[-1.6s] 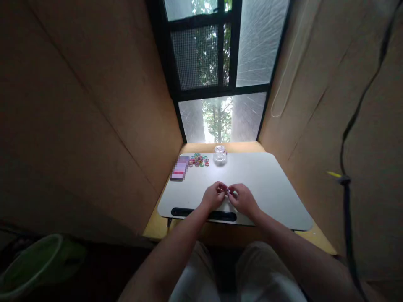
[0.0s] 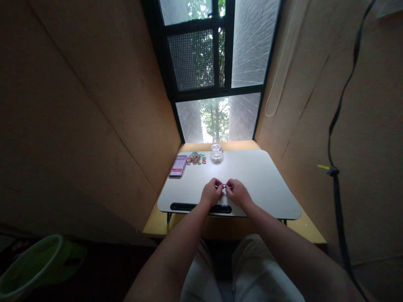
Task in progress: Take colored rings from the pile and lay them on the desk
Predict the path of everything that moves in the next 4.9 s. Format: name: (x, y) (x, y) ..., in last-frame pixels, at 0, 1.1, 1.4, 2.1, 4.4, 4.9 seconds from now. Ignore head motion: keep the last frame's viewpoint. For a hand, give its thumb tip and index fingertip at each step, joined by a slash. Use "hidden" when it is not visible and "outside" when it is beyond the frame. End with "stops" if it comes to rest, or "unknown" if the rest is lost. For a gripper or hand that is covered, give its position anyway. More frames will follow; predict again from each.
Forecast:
left hand: (222, 186)/(221, 186) (222, 186)/(224, 186) (224, 187)/(225, 186) (225, 186)/(225, 186) (159, 153)/(165, 139) (226, 188)/(228, 183)

